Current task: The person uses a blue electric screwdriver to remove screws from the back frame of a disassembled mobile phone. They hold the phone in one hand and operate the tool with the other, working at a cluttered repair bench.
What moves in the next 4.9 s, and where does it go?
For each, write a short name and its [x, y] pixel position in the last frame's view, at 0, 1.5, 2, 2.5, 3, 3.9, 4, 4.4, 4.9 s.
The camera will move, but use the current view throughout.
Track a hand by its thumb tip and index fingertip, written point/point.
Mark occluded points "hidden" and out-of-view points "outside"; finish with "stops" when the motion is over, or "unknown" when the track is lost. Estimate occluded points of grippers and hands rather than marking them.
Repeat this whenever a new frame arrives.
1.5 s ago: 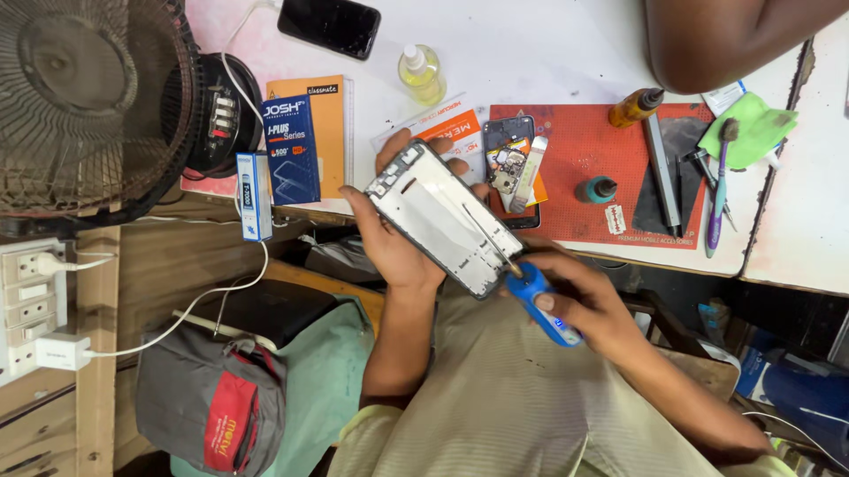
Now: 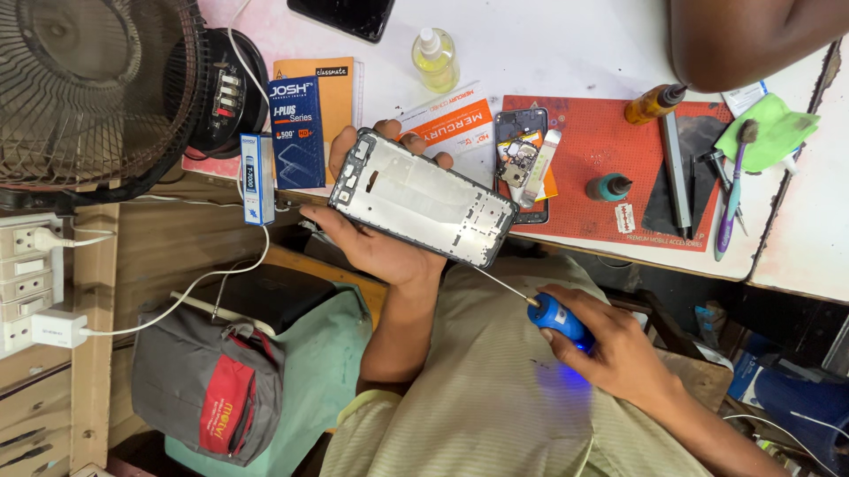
black and silver phone frame: [422, 199] [524, 191] [535, 199] [557, 201] [635, 185] [765, 211] [779, 209] [811, 212] outside
blue electric screwdriver: [558, 319] [604, 309] [603, 308] [615, 306] [673, 303] [772, 326] [782, 324] [807, 327] [825, 335]
left hand: [303, 213]/[349, 137] [404, 184]/[473, 112] [416, 187]/[492, 123] [443, 195]/[517, 130] [516, 180]/[592, 109] [638, 213]/[718, 130] [647, 212]/[736, 137] [673, 219]/[762, 131] [710, 237]/[798, 145]
right hand: [551, 339]/[547, 292] [598, 331]/[590, 277] [595, 329]/[588, 278] [606, 327]/[603, 274] [661, 323]/[659, 267] [757, 350]/[757, 287] [767, 350]/[767, 289] [791, 356]/[793, 290] [816, 367]/[805, 295]

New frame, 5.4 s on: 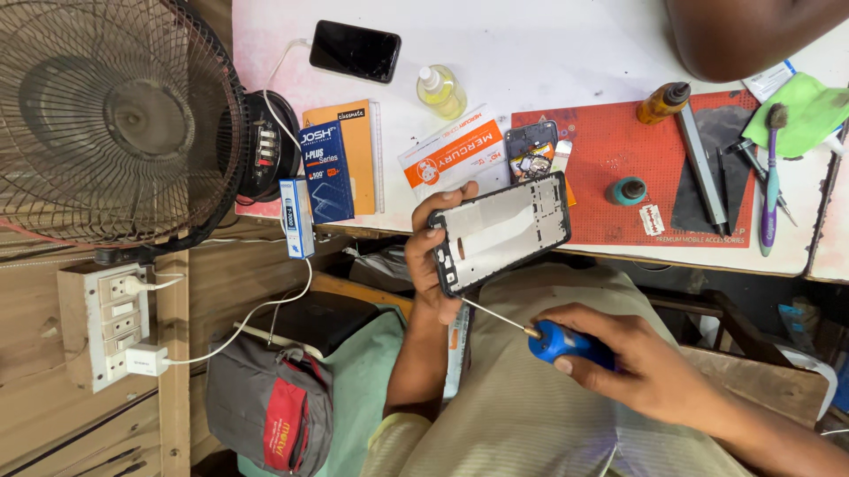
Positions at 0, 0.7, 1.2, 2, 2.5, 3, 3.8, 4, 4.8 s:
black and silver phone frame: [501, 232] [504, 183] [523, 161] [530, 152] [538, 153] [541, 160] [536, 157] [539, 158] [510, 147]
blue electric screwdriver: [566, 344] [601, 355] [598, 360] [594, 359] [589, 357] [585, 353] [596, 360] [592, 359] [573, 357]
left hand: [446, 318]/[437, 234] [507, 273]/[405, 238] [511, 277]/[401, 236] [531, 274]/[407, 237] [539, 276]/[417, 239] [548, 278]/[428, 245] [542, 273]/[420, 242] [550, 275]/[426, 247] [544, 239]/[401, 295]
right hand: [564, 367]/[541, 327] [598, 380]/[570, 341] [593, 386]/[569, 344] [589, 389]/[563, 334] [585, 387]/[559, 330] [582, 385]/[559, 325] [595, 390]/[569, 332] [589, 389]/[566, 329] [572, 382]/[549, 325]

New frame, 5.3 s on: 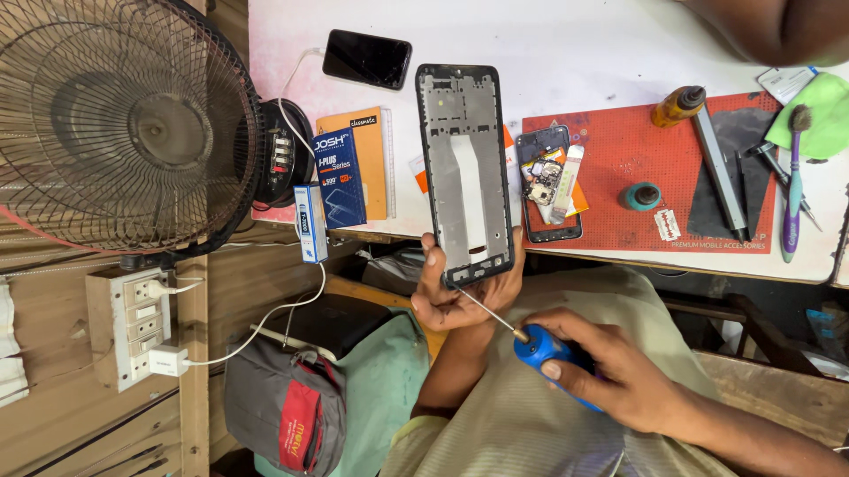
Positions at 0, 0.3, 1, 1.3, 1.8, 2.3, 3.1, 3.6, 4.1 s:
black and silver phone frame: [466, 175] [486, 170] [440, 167] [488, 177] [542, 233] [457, 212] [448, 212] [447, 215] [438, 217]
blue electric screwdriver: [548, 356] [559, 350] [600, 327] [594, 301] [597, 273] [599, 299] [585, 318] [570, 316] [582, 322]
left hand: [515, 231]/[417, 303] [519, 240]/[398, 297] [472, 229]/[360, 248] [496, 257]/[386, 244] [453, 220]/[484, 178] [387, 206]/[417, 147] [375, 234]/[385, 176] [376, 239]/[380, 183] [365, 244]/[370, 185]
right hand: [547, 366]/[529, 331] [561, 364]/[540, 323] [597, 329]/[578, 292] [602, 305]/[583, 259] [600, 268]/[572, 242] [589, 317]/[581, 269] [579, 339]/[573, 294] [567, 338]/[560, 293] [576, 342]/[570, 297]

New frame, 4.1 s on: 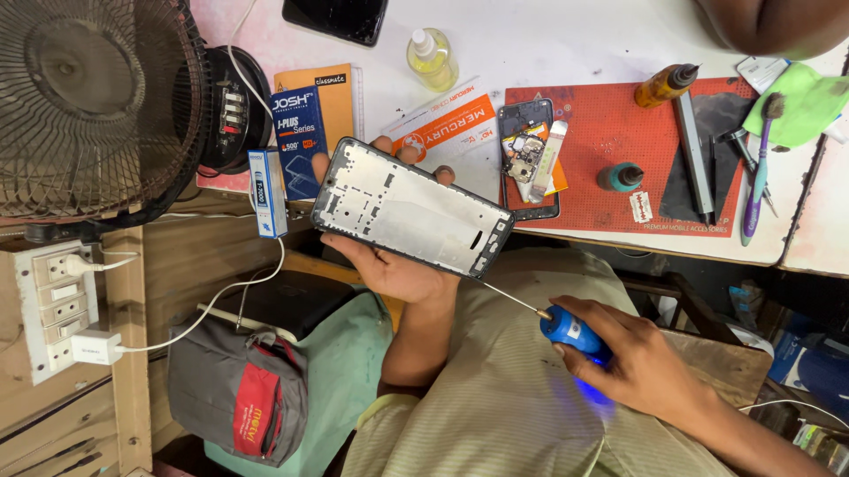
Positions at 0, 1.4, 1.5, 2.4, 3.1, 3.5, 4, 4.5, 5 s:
black and silver phone frame: [413, 208] [406, 223] [409, 223] [422, 223] [432, 222] [436, 221] [440, 213] [443, 212] [447, 217]
blue electric screwdriver: [573, 333] [547, 329] [544, 328] [532, 323] [528, 321] [525, 321] [526, 317] [521, 315] [514, 318]
left hand: [317, 241]/[324, 161] [311, 270]/[303, 193] [314, 271]/[302, 190] [327, 265]/[327, 187] [337, 266]/[342, 187] [344, 268]/[345, 188] [348, 265]/[350, 182] [355, 264]/[350, 178] [356, 269]/[356, 194]
right hand: [565, 356]/[560, 303] [544, 354]/[534, 301] [540, 353]/[531, 299] [527, 346]/[517, 294] [522, 347]/[512, 293] [519, 347]/[511, 293] [519, 342]/[513, 287] [516, 341]/[507, 285] [509, 345]/[498, 288]

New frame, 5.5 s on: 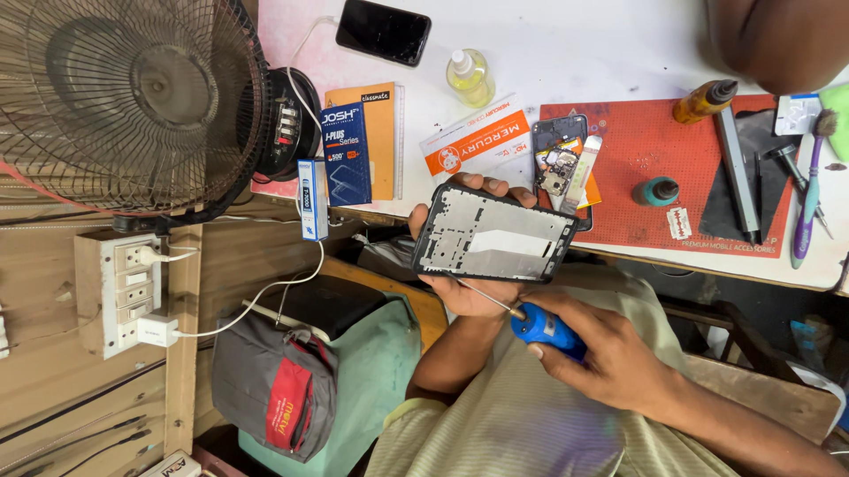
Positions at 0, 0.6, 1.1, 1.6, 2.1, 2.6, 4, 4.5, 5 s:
black and silver phone frame: [495, 235] [498, 235] [499, 232] [464, 217] [461, 188] [470, 173] [430, 175] [465, 147] [458, 144]
blue electric screwdriver: [545, 329] [545, 331] [544, 332] [562, 357] [565, 358] [563, 356] [636, 299] [628, 296] [559, 275]
left hand: [418, 275]/[420, 215] [425, 258]/[455, 194] [429, 213]/[478, 187] [470, 292]/[418, 252] [500, 257]/[419, 268] [501, 244]/[406, 275] [373, 138]/[399, 111] [433, 111]/[398, 114] [561, 208]/[575, 219]
right hand: [539, 352]/[531, 300] [539, 355]/[531, 303] [539, 357]/[531, 304] [557, 378]/[538, 333] [563, 378]/[541, 337] [561, 377]/[541, 331] [627, 300]/[622, 271] [620, 281]/[605, 259] [568, 272]/[564, 241]

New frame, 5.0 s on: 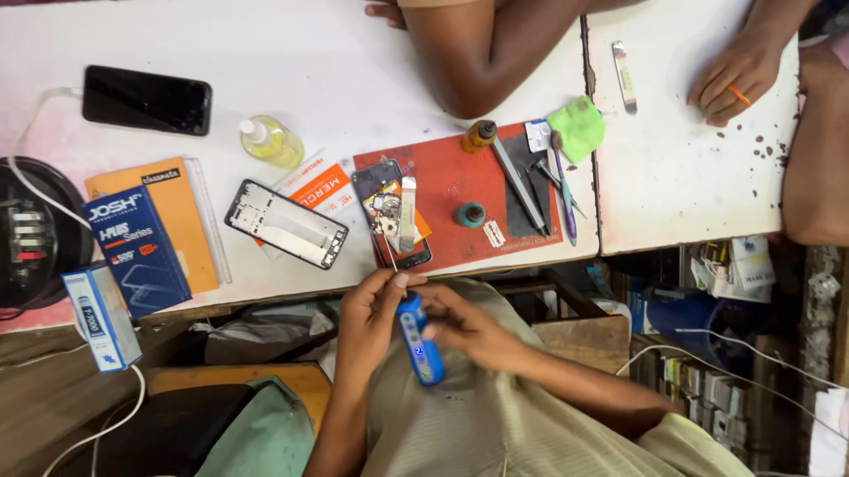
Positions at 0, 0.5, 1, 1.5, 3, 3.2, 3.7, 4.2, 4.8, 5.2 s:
blue electric screwdriver: [418, 337] [417, 345] [422, 345] [421, 348] [383, 396] [386, 396] [380, 385] [383, 378] stops
razor blade: [494, 233] [494, 233] [504, 252] hidden [389, 278] [385, 266] [386, 276] [379, 282] [382, 274] [376, 280]
left hand: [400, 277]/[415, 281] [403, 282]/[417, 296] [410, 283]/[422, 294] [410, 285]/[422, 298] [383, 339]/[388, 342] [383, 341]/[388, 342] [366, 330]/[372, 316] [372, 329]/[381, 325] [360, 323]/[372, 322] [364, 325]/[381, 325]
right hand: [425, 329]/[413, 302] [486, 272]/[496, 224] [502, 279]/[498, 259] [530, 271]/[515, 257] [389, 292]/[394, 298] [389, 285]/[389, 285] [389, 294]/[388, 296] [381, 296]/[379, 296] [383, 288]/[383, 289] [376, 294]/[377, 295]

